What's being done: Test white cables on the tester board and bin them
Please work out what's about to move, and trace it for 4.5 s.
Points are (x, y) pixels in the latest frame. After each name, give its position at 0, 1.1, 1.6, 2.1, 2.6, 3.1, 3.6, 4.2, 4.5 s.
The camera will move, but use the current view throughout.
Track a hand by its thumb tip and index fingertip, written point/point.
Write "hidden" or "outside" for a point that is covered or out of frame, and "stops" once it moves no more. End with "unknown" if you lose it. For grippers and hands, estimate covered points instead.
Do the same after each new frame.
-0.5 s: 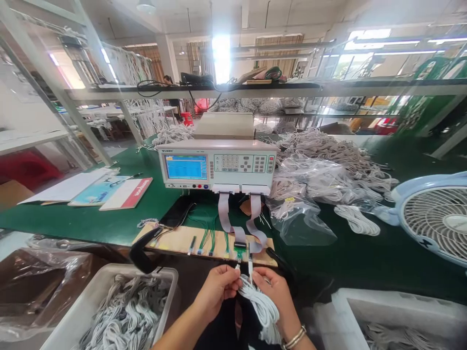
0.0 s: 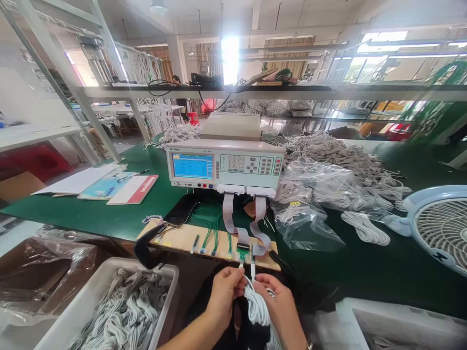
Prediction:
coiled white cable: (256, 304) (242, 293) hidden hidden hidden hidden hidden hidden hidden
coiled white cable: (274, 339) hidden hidden (243, 297) (242, 322) (240, 320) (242, 315) (257, 306) (261, 306)

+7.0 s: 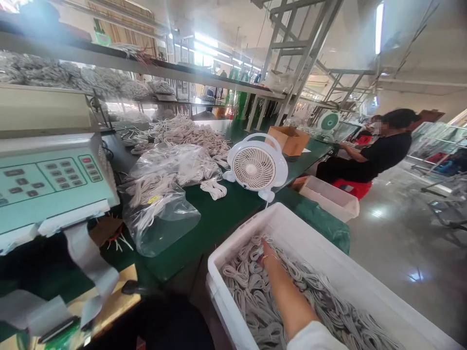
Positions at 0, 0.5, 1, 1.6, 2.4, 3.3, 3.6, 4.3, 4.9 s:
coiled white cable: hidden hidden (179, 343) outside outside outside outside outside outside

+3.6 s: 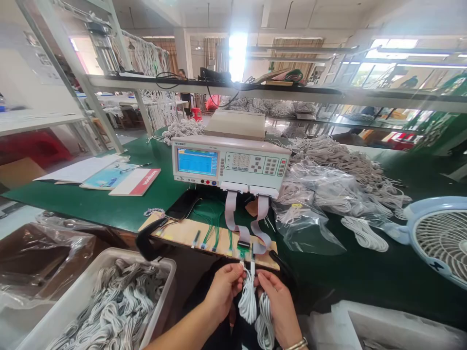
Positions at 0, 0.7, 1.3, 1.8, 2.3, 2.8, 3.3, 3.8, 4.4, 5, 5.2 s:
coiled white cable: (247, 299) (247, 281) hidden hidden hidden hidden hidden hidden hidden hidden hidden
coiled white cable: (264, 322) (249, 315) (237, 310) (242, 289) (243, 314) (248, 298) (253, 293) (251, 292) (251, 288) (247, 274) (247, 279)
left hand: (242, 265)/(242, 271) (242, 252)/(250, 263) (203, 302)/(205, 291) (239, 295)/(240, 296) (256, 304)/(250, 288) (242, 279)/(245, 275) (245, 269)/(242, 277) (243, 271)/(242, 277) (243, 267)/(241, 276) (241, 252)/(249, 266) (241, 254)/(248, 267)

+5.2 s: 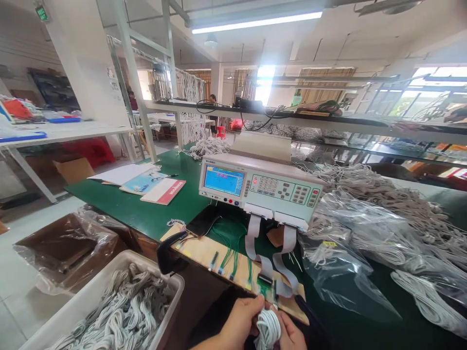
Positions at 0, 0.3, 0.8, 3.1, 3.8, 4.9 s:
coiled white cable: hidden hidden hidden outside outside (271, 349)
right hand: (270, 310)/(262, 312) (270, 314)/(268, 326) (272, 308)/(264, 317) outside outside/(276, 336) (276, 325)/(274, 328)

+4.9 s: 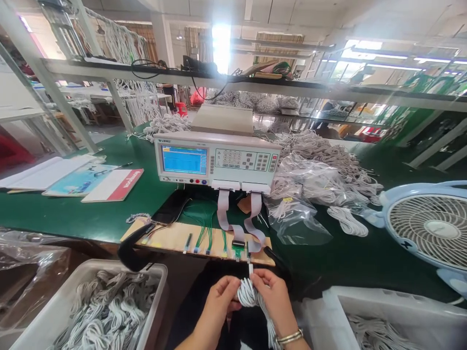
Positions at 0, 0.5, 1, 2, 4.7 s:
coiled white cable: (271, 332) (273, 326) (265, 328) (265, 321) (207, 318)
left hand: (236, 277)/(242, 286) (238, 279)/(241, 283) (234, 271)/(233, 280) (239, 266)/(236, 274) outside/(196, 306)
right hand: (251, 274)/(250, 276) (250, 271)/(250, 274) (249, 273)/(246, 271) (251, 282)/(247, 278) (210, 282)/(209, 281)

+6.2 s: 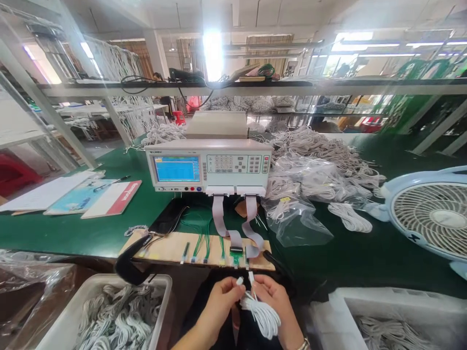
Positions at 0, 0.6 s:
left hand: (245, 285)/(242, 292) (234, 276)/(233, 282)

